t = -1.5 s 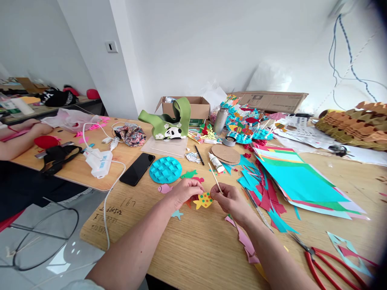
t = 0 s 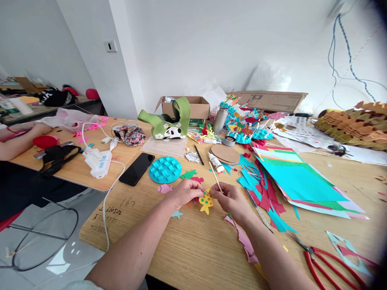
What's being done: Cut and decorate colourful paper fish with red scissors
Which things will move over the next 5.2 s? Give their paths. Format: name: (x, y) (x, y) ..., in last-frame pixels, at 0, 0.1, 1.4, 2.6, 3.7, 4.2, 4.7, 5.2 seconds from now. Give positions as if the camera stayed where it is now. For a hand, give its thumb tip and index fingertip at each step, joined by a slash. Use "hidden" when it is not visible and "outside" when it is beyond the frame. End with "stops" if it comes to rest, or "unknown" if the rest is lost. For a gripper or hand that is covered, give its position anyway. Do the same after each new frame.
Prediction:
yellow paper fish with green dots: (206, 201) (207, 201) (205, 192) stops
thin wooden stick: (219, 186) (219, 186) (220, 185) (222, 185) (209, 187) (208, 187) (209, 187) (214, 185)
left hand: (205, 194)/(205, 195) (206, 196)/(206, 197) (201, 187)/(199, 189) (201, 186)/(200, 188) (204, 189)/(206, 192) stops

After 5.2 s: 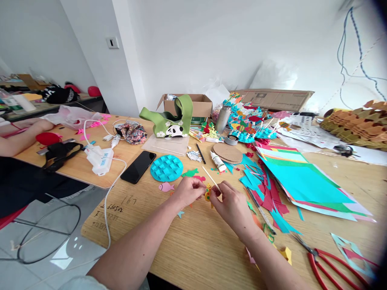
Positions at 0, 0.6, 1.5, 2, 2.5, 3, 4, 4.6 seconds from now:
thin wooden stick: (216, 184) (233, 183) (230, 185) (225, 187) (228, 186) (226, 187) (221, 188) (223, 188)
left hand: (207, 190)/(207, 193) (204, 185)/(203, 187) (206, 184)/(202, 186) (205, 184)/(205, 186) (201, 181)/(201, 182) (202, 179)/(204, 181) (201, 185)/(202, 188) (201, 184)/(201, 187)
right hand: (214, 190)/(213, 196) (219, 183)/(221, 187) (217, 183)/(219, 189) (213, 191)/(216, 195) (215, 186)/(216, 190) (214, 186)/(217, 193) (209, 193)/(212, 199) (210, 190)/(212, 195)

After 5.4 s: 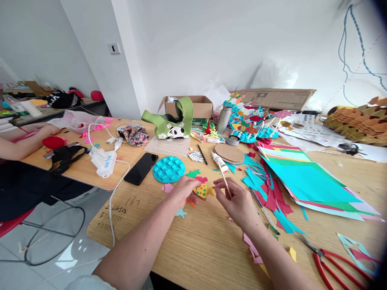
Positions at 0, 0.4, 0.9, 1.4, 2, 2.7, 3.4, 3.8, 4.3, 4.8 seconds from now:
thin wooden stick: (227, 188) (223, 187) (217, 194) (215, 203) (214, 201) (213, 201) (228, 188) (218, 194) (214, 201) (213, 201)
left hand: (204, 184)/(205, 187) (207, 185)/(207, 188) (209, 183)/(208, 190) (208, 186)/(207, 190) (210, 185)/(208, 191) (211, 184)/(209, 192) (209, 184)/(206, 191) (209, 184)/(209, 190) (212, 183)/(210, 192) (213, 183)/(211, 192)
right hand: (216, 188)/(216, 192) (216, 189)/(214, 191) (217, 193)/(215, 190) (218, 197)/(214, 191) (217, 196)/(212, 191) (217, 196)/(212, 191) (222, 187)/(219, 186) (217, 192)/(214, 189) (216, 195)/(212, 190) (216, 196)/(212, 190)

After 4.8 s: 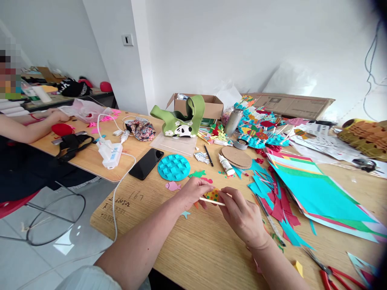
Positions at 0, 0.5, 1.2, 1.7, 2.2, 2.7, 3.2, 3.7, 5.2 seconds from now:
yellow paper fish with green dots: (212, 195) (212, 195) (212, 195) (211, 194) (214, 195) (216, 197) (217, 193) (218, 192) (217, 185)
thin wooden stick: (220, 204) (219, 203) (218, 202) (217, 201) (237, 191) (237, 196) (238, 195) stops
left hand: (221, 186)/(218, 195) (222, 186)/(217, 195) (222, 186)/(218, 196) (219, 185)/(215, 194) (219, 188)/(217, 193) (221, 188)/(219, 193) (217, 187)/(212, 187) (223, 190)/(213, 193) (216, 178)/(212, 184)
right hand: (223, 199)/(219, 193) (222, 199)/(218, 193) (222, 199)/(218, 194) (220, 199)/(216, 193) (224, 186)/(226, 198) (219, 191)/(222, 198) (224, 186)/(228, 198) (223, 188)/(226, 196) (225, 185)/(224, 194)

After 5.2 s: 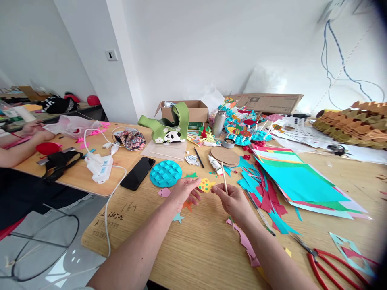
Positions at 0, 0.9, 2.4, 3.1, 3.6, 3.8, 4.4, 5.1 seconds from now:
yellow paper fish with green dots: (206, 186) (209, 186) (207, 190) (216, 191) stops
thin wooden stick: (227, 193) (225, 195) (230, 193) (237, 185) (255, 181) (268, 184) (277, 188) (285, 184)
left hand: (203, 179)/(201, 186) (207, 192)/(206, 188) (205, 196)/(205, 195) (199, 184)/(195, 178) (192, 172)/(191, 178) (189, 170)/(188, 178) (187, 170)/(186, 168) (194, 175)/(192, 180)
right hand: (212, 185)/(214, 193) (208, 190)/(211, 192) (215, 183)/(216, 188) (230, 183)/(226, 184) (246, 172)/(240, 179) (258, 175)/(253, 179) (276, 180)/(265, 179) (298, 178)/(277, 178)

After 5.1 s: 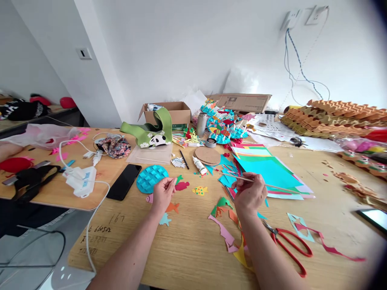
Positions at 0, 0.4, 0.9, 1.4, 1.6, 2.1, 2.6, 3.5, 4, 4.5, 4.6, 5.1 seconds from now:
thin wooden stick: (251, 181) (250, 175) (244, 231) (239, 229) (237, 232) (231, 240) (213, 240) (225, 210) (216, 208) (212, 214) stops
left hand: (178, 180)/(177, 184) (171, 176)/(174, 187) (170, 176)/(174, 186) (168, 175)/(172, 186) (168, 175)/(172, 185) (169, 176)/(172, 186) (169, 175)/(172, 187) (167, 175)/(170, 185) stops
right hand: (260, 176)/(245, 176) (243, 167)/(233, 163) (237, 224)/(227, 212) (233, 227)/(227, 217) (231, 232)/(223, 217) (229, 237)/(217, 222) (211, 231)/(199, 222) (225, 210)/(222, 213) (218, 204)/(213, 205) (215, 198)/(203, 189) (212, 196)/(200, 189) (209, 189)/(200, 186)

